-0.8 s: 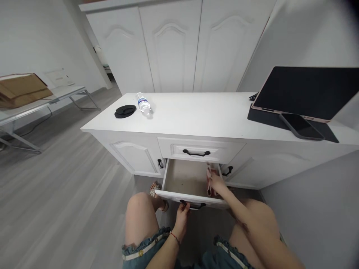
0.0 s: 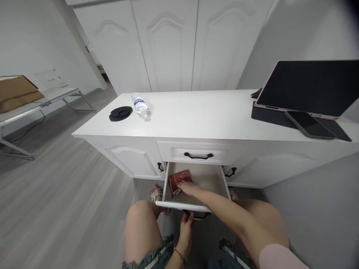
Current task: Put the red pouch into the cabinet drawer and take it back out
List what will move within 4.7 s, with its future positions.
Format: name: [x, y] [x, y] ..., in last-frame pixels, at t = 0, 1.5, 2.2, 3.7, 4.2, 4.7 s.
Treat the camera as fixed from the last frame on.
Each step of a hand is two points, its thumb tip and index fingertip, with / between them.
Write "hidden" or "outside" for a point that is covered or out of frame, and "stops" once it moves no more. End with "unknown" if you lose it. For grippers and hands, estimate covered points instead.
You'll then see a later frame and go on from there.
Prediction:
red and cream cloth pouch: [180, 180] [196, 167] [206, 175] hidden [180, 190] [190, 183]
white drawer with black handle: [195, 208] [195, 209] [196, 210] [196, 211] [194, 208] [194, 198]
left hand: [193, 212]/[192, 211] [192, 212]/[191, 212] [194, 214]/[192, 214] [193, 215]/[193, 213] [194, 212]/[194, 211] [194, 201]/[193, 203]
right hand: [182, 187]/[176, 186] [199, 169]/[195, 165] [207, 183]/[201, 181] unknown

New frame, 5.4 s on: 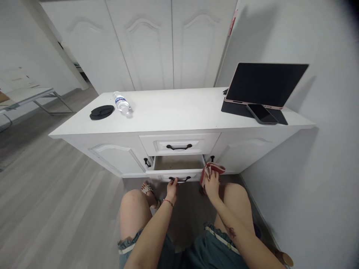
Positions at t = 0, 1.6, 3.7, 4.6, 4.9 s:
red and cream cloth pouch: [211, 172] [171, 179] hidden [186, 178] [195, 178]
left hand: [178, 176]/[177, 181] [178, 186]/[176, 184] [155, 192]/[156, 191] [172, 182]/[172, 181] [175, 179]/[173, 181]
right hand: [207, 173]/[208, 168] [167, 185]/[163, 184] unknown

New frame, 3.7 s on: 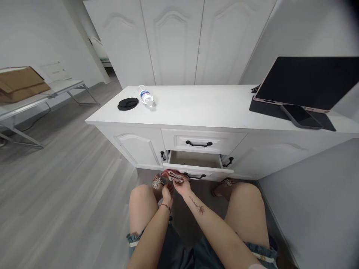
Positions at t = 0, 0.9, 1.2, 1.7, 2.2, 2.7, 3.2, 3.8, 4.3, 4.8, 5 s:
red and cream cloth pouch: hidden [201, 176] [211, 177] [221, 179] [211, 190] [205, 188] [203, 192] [205, 223] [201, 221] [204, 207] [212, 207]
white drawer with black handle: [196, 173] [195, 172] [195, 171] [197, 169] [197, 160] [198, 153] [206, 159] stops
left hand: [169, 184]/[170, 183] [186, 177]/[187, 177] [191, 175]/[188, 176] [193, 174]/[187, 176] [193, 166]/[188, 168] [193, 158]/[189, 161] [201, 171]/[202, 176] [199, 212]/[196, 202] [189, 223]/[185, 210] [198, 206]/[195, 202] [197, 197]/[195, 190]

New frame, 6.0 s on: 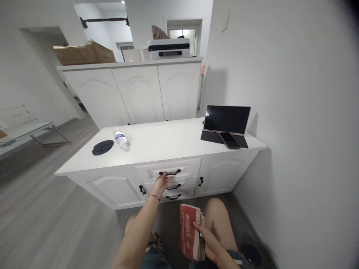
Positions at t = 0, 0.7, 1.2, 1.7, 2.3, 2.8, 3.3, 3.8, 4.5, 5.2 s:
red and cream cloth pouch: [191, 232] [192, 226] [213, 191] [186, 195] [160, 198] [155, 194] [157, 180] [167, 170] [184, 177] [178, 195]
white drawer with black handle: [170, 172] [171, 183] [171, 194] [173, 207] [174, 215] stops
left hand: [166, 173]/[166, 173] [167, 185]/[167, 187] [168, 196]/[167, 199] [168, 211]/[167, 215] [168, 219]/[168, 225] stops
right hand: [193, 222]/[190, 224] [196, 215]/[191, 219] [213, 176]/[208, 178] unknown

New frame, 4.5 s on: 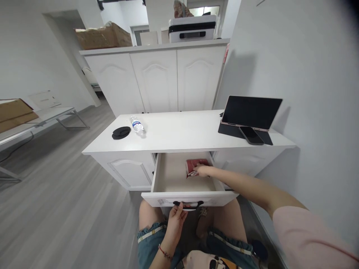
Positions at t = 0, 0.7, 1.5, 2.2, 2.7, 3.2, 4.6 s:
red and cream cloth pouch: [196, 167] [191, 184] [168, 179] [157, 179] [184, 172] [203, 171] [185, 189]
white drawer with black handle: [188, 200] [187, 200] [188, 197] [186, 184] [186, 177] stops
right hand: [201, 176]/[194, 173] [194, 199]/[190, 199] [171, 181]/[164, 179] [165, 186]/[157, 186] [190, 182]/[183, 182] [210, 183]/[202, 181] [187, 185]/[188, 180]

